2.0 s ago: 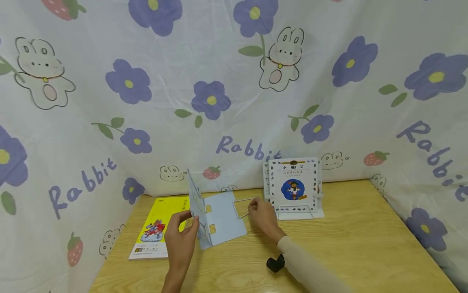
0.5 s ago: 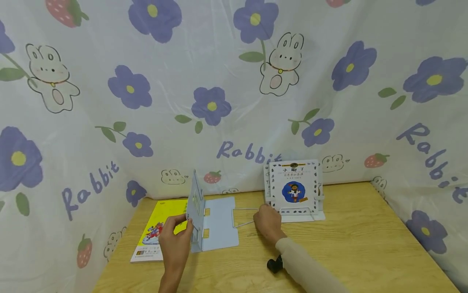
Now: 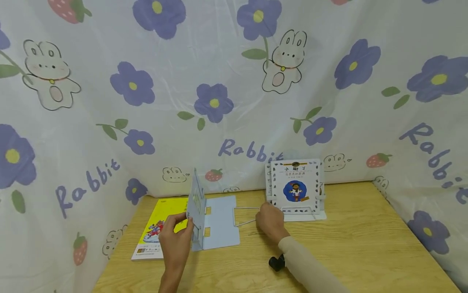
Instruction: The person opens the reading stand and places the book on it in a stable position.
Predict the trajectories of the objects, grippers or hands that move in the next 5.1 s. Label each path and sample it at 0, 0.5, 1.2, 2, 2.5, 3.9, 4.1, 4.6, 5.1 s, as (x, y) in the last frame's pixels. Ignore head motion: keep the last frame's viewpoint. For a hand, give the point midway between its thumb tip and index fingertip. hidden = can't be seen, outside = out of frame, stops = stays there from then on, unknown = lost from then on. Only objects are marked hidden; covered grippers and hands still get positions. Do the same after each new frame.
light blue unicorn reading stand: (208, 220) (208, 221) (208, 220) (215, 219) (218, 219) (222, 219) (223, 218) (227, 212) (230, 209)
left hand: (185, 215) (186, 215) (187, 215) (197, 214) (203, 216) (209, 217) (212, 216) (224, 217) (232, 218)
right hand: (255, 215) (253, 217) (249, 214) (238, 205) (232, 219) stops

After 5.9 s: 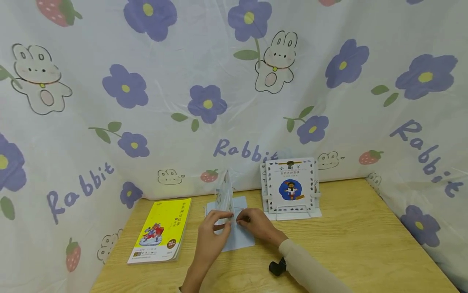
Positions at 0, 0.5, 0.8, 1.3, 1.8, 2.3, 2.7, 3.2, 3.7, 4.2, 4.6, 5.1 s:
light blue unicorn reading stand: (225, 208) (227, 213) (225, 213) (225, 212) (225, 212) (225, 212) (224, 209) (224, 202) (223, 198) stops
left hand: (226, 216) (217, 199) (214, 189) (213, 178) (219, 177) (214, 178) (205, 179) (196, 182) (192, 184) (192, 186) (191, 186) (188, 187)
right hand: (231, 219) (228, 226) (225, 231) (221, 230) (221, 229) (226, 227) (235, 216) (242, 197) (241, 190) stops

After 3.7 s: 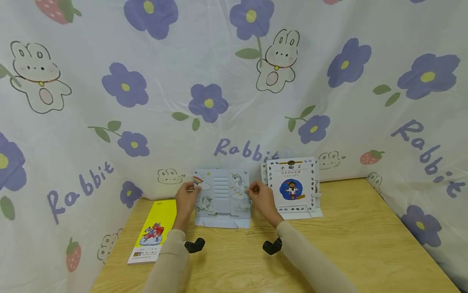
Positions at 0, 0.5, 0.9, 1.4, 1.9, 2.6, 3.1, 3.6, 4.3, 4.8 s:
left hand: (192, 184) (192, 185) (191, 186) (189, 187) (181, 190) (166, 202) (152, 216) (142, 223) stops
right hand: (242, 189) (243, 186) (242, 186) (241, 187) (241, 187) (221, 198) (194, 225) (189, 232) (185, 236) (187, 236)

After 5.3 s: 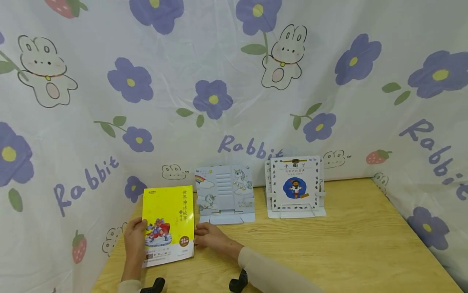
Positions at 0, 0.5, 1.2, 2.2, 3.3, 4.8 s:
yellow book: (168, 225) (165, 222) (175, 203) (208, 173) (218, 168) (220, 175)
left hand: (139, 216) (134, 215) (146, 197) (184, 179) (195, 173) (198, 179)
right hand: (190, 231) (186, 234) (198, 214) (228, 187) (236, 181) (239, 186)

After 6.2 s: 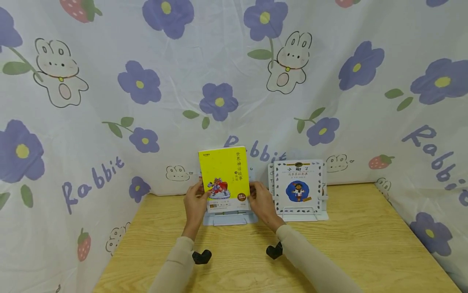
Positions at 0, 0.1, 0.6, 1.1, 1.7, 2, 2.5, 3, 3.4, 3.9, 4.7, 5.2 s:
left hand: (201, 185) (201, 186) (202, 191) (201, 192) (196, 195) (193, 201) (200, 216) (207, 220) (208, 219) (208, 218) stops
right hand: (242, 189) (242, 188) (242, 187) (242, 188) (248, 182) (250, 179) (250, 177) (248, 180) stops

